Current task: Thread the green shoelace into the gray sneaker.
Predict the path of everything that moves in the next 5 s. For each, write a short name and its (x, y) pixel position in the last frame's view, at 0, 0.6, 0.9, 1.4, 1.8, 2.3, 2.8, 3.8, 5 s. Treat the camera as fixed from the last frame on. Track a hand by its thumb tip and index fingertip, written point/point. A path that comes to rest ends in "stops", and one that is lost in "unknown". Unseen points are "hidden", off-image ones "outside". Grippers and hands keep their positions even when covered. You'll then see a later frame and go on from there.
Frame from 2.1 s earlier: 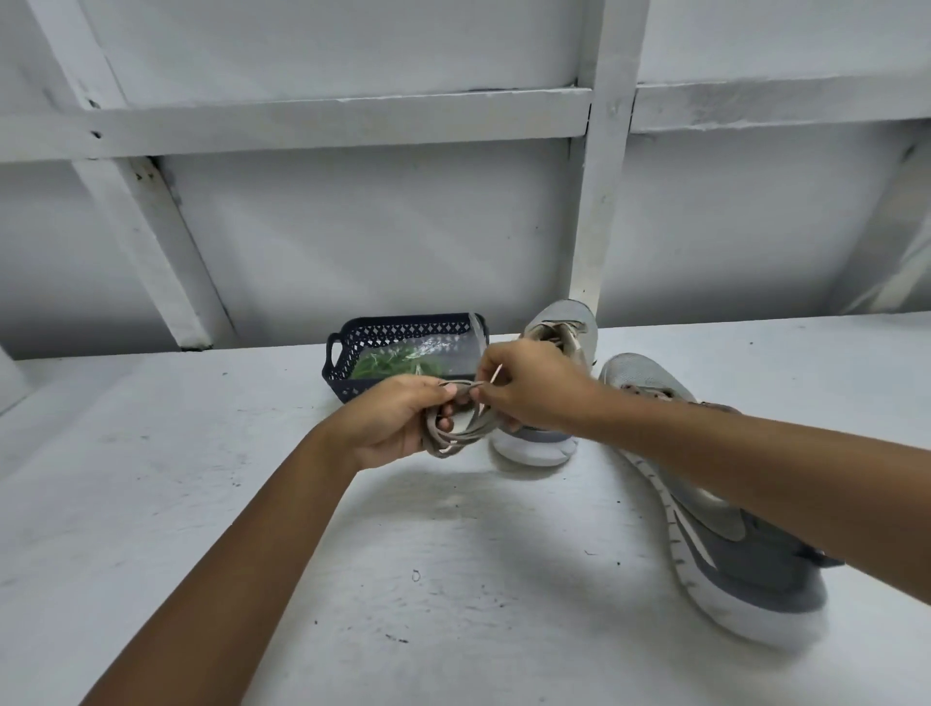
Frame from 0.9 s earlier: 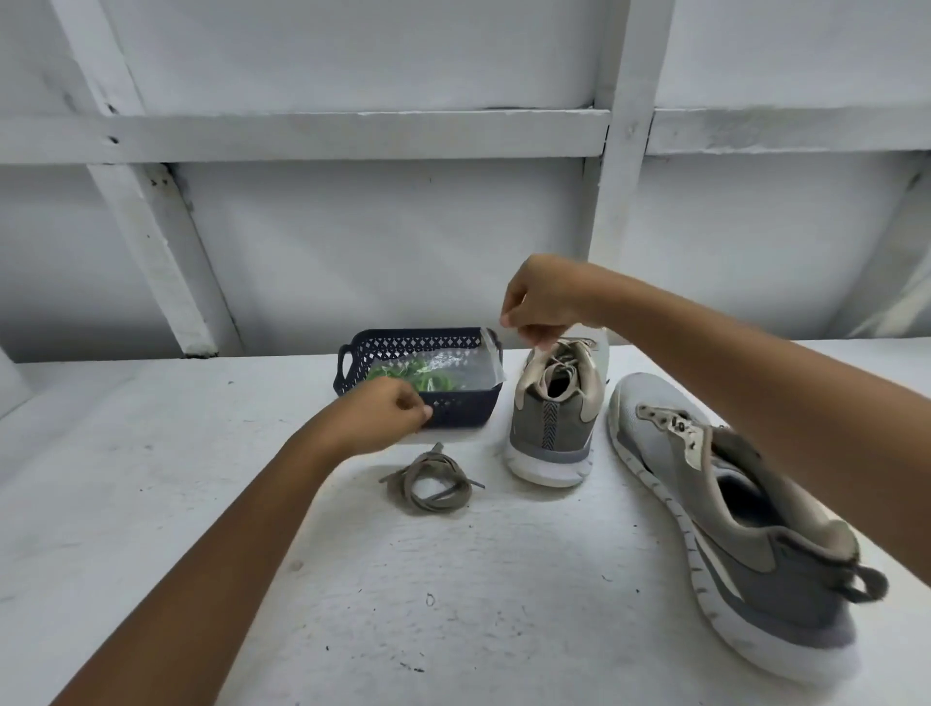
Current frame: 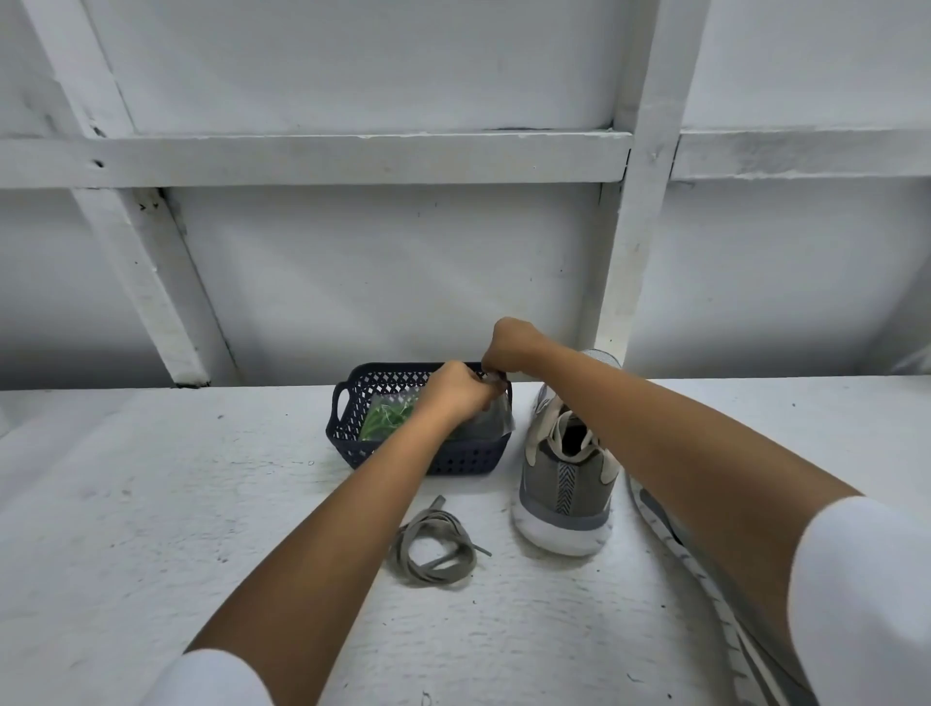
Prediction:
clear zip bag with green lace: (436, 412) (500, 366) (564, 362) (652, 412) (652, 416) (674, 406) (671, 405) (573, 378) (572, 337)
green shoelace: hidden hidden hidden hidden hidden (656, 399) (690, 406) (707, 434) (777, 476)
left hand: (503, 380)/(489, 405) (482, 292)/(488, 297) (565, 292)/(571, 302) (692, 352)/(690, 369) (621, 339)/(598, 329) (578, 376)/(591, 376) (565, 379)/(579, 371) (490, 364)/(510, 358) (477, 334)/(502, 325)
right hand: (499, 359)/(504, 356) (485, 289)/(490, 296) (599, 300)/(611, 312) (705, 376)/(720, 371) (712, 418)/(688, 385) (699, 428)/(698, 416) (706, 403)/(706, 415) (688, 430)/(672, 374) (682, 411)/(676, 417)

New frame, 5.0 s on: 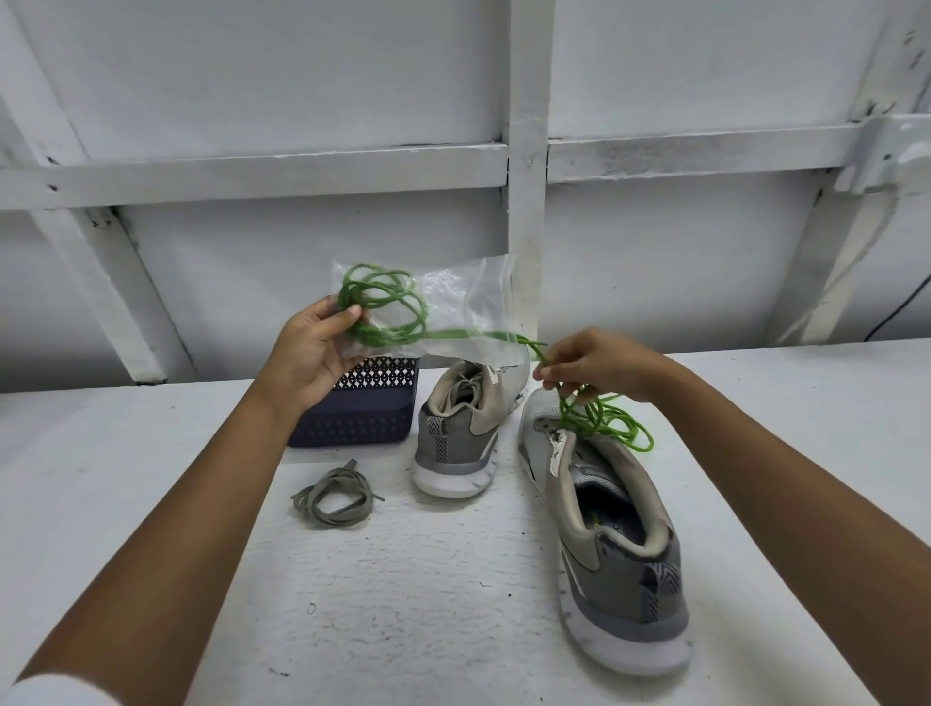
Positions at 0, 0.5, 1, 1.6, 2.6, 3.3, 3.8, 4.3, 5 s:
clear zip bag with green lace: (428, 310) (435, 333) (439, 345) (433, 338) (385, 334) (360, 381) (369, 379) stops
green shoelace: (604, 419) (604, 419) (604, 419) (604, 419) (604, 419) (604, 419) (604, 419) (614, 417) (590, 395)
left hand: (362, 314)/(375, 304) (375, 338)/(386, 328) (383, 359)/(393, 347) (383, 356)/(392, 339) (321, 343)/(327, 351) (301, 369)/(290, 380) (513, 352)/(516, 351) (605, 384)/(559, 411) (525, 344)/(530, 354)
right hand: (540, 372)/(536, 378) (518, 304)/(513, 320) (490, 303)/(484, 334) (508, 331)/(509, 344) (441, 293)/(461, 282) (406, 339)/(437, 353) (603, 356)/(590, 358) (610, 404)/(598, 392) (618, 415)/(605, 416)

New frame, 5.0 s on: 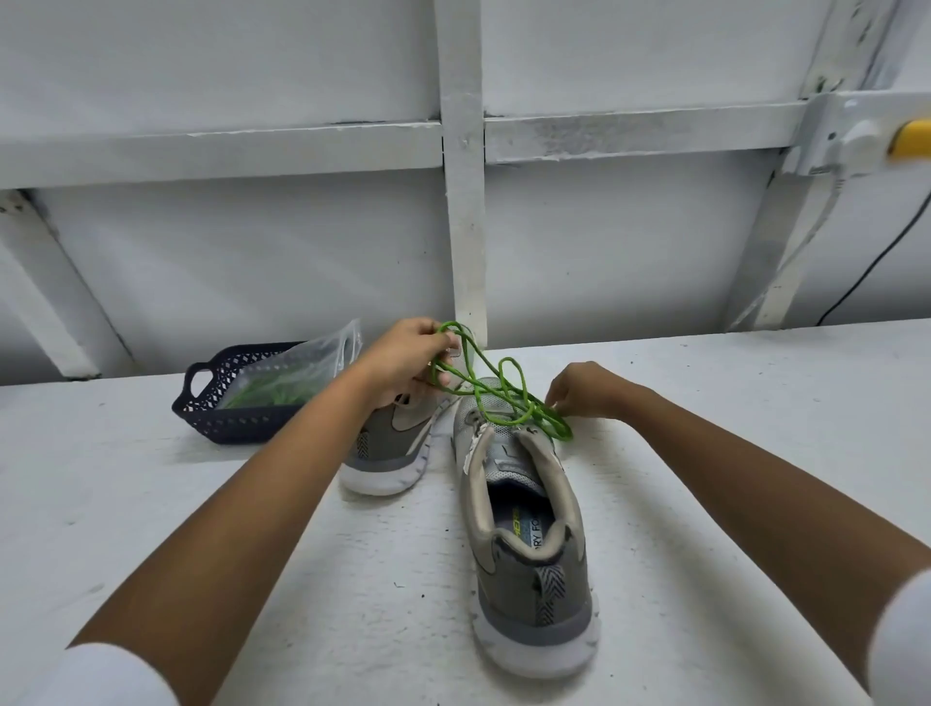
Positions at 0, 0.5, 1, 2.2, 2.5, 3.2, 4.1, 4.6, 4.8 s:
green shoelace: (502, 390) (489, 390) (515, 404) (500, 369) (488, 372) (492, 374) stops
left hand: (454, 335)/(457, 345) (432, 328)/(433, 335) (471, 369)/(465, 379) (451, 338)/(457, 339) (459, 387)/(464, 386) (467, 393)/(463, 393) (462, 397)/(457, 406) (456, 407)/(450, 422) (458, 406)/(454, 416)
right hand: (560, 405)/(548, 406) (550, 411)/(537, 422) (547, 395)/(545, 401) (540, 350)/(540, 352) (530, 393)/(529, 387) (529, 408)/(531, 399) (520, 414)/(529, 414) stops

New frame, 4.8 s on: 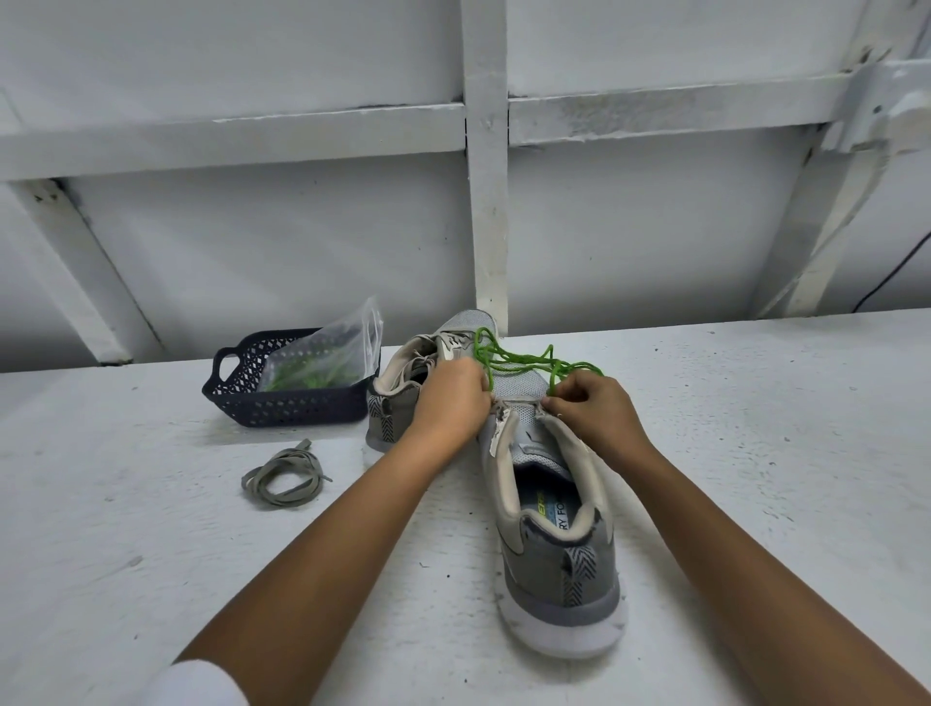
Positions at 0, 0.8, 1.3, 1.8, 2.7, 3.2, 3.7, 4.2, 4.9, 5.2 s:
green shoelace: (524, 361) (516, 362) (504, 360) (520, 359) (503, 360) (534, 366) (500, 365) (532, 366) stops
left hand: (482, 391)/(478, 402) (525, 402)/(507, 409) (485, 396)/(490, 418) (482, 408)/(493, 425) (481, 403)/(502, 412) (478, 405)/(503, 410) (528, 401)/(506, 401) (552, 420)/(499, 389) (505, 327)/(508, 322) (510, 322)/(518, 314)
right hand: (544, 398)/(553, 401) (548, 403)/(549, 409) (545, 405)/(529, 405) (528, 393)/(524, 397) (521, 392)/(523, 391) (504, 416)/(508, 407) (523, 380)/(520, 383) (516, 301)/(513, 310) (508, 313)/(507, 317) (527, 306)/(522, 305)

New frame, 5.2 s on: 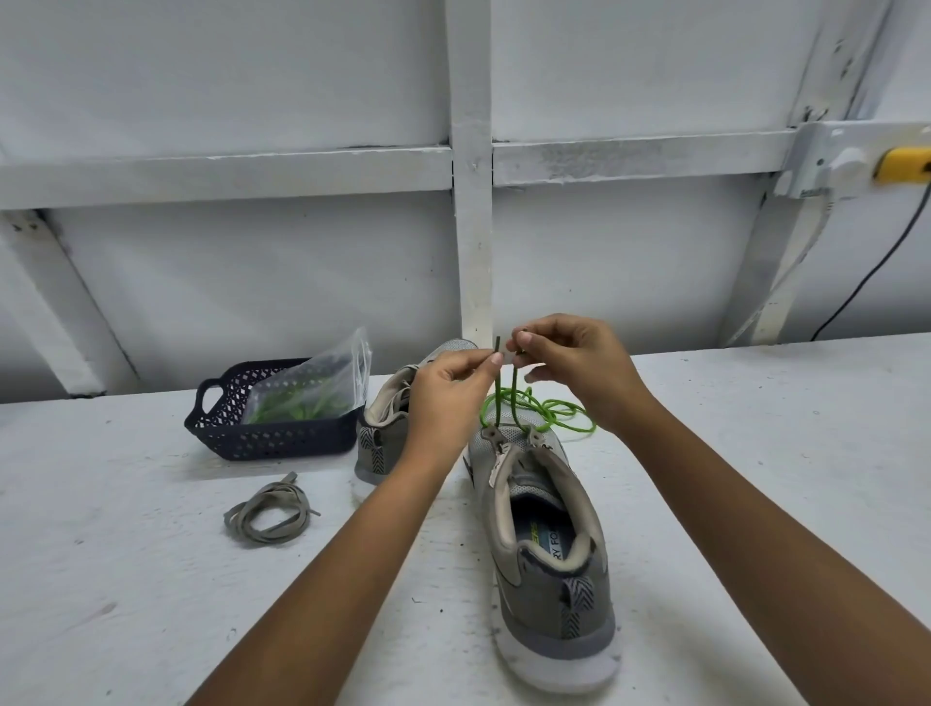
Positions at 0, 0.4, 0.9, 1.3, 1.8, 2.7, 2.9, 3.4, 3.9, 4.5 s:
green shoelace: (524, 402) (518, 402) (506, 398) (503, 395) (518, 392) (485, 453) (506, 430) (529, 425) (526, 488) (510, 510)
left hand: (500, 354)/(507, 346) (504, 360)/(504, 350) (506, 358)/(509, 348) (529, 424)/(498, 393) (534, 430)/(485, 400) (515, 402)/(518, 403) (532, 441)/(489, 401) (522, 398)/(522, 399) (498, 422)/(534, 404) (513, 427)/(517, 422)
right hand: (516, 339)/(511, 338) (505, 348)/(501, 330) (498, 368)/(485, 364) (498, 369)/(489, 378) (505, 294)/(497, 306) (512, 418)/(519, 439) (502, 373)/(496, 381) (474, 366)/(452, 348) (499, 427)/(507, 441) (511, 436)/(501, 436)

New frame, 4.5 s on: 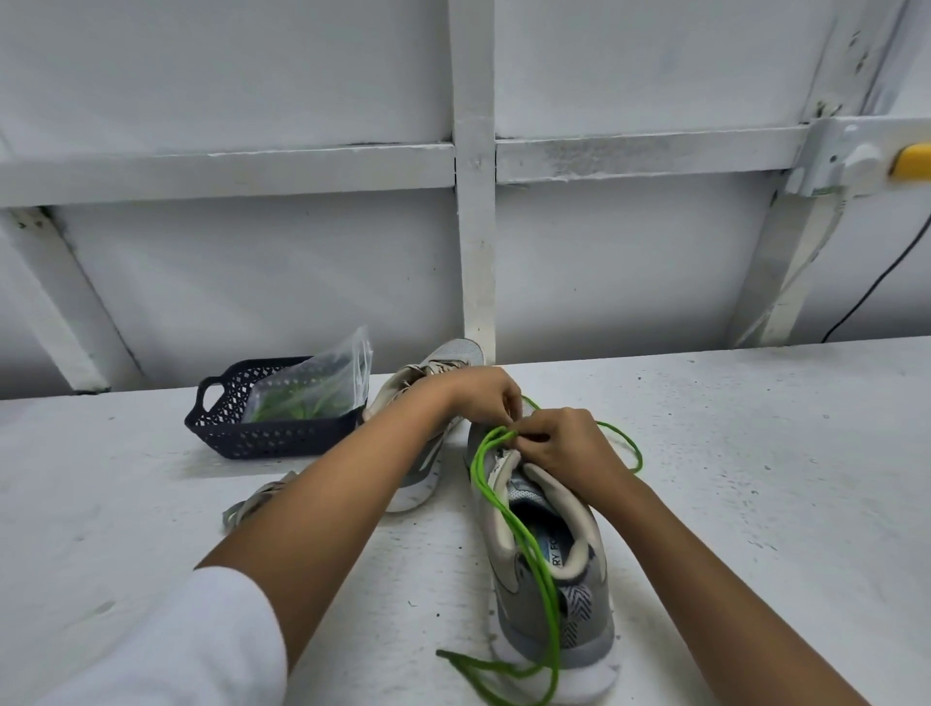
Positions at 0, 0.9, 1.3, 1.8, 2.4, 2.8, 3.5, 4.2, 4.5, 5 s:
green shoelace: (509, 512) (519, 505) (528, 499) (532, 469) (504, 564) (515, 540) (511, 527) (536, 560) (471, 580) (474, 579)
gray sneaker: (541, 550) (541, 550) (544, 542) (546, 541) (544, 541) (545, 541) (543, 538) (541, 543) (541, 538) (546, 531)
left hand: (513, 428)/(518, 423) (467, 430)/(477, 399) (532, 438)/(511, 452) (534, 435)/(498, 420) (523, 420)/(529, 412) (554, 452)/(527, 445) (545, 430)/(496, 421) (509, 354)/(493, 356) (499, 356)/(510, 365) (557, 462)/(491, 404)
right hand: (512, 437)/(501, 438) (520, 426)/(517, 422) (509, 397)/(503, 399) (469, 345)/(470, 349) (507, 427)/(514, 452) (487, 386)/(480, 394) (458, 303)/(449, 310) (491, 361)/(468, 351) (494, 416)/(486, 391) (503, 390)/(498, 402)

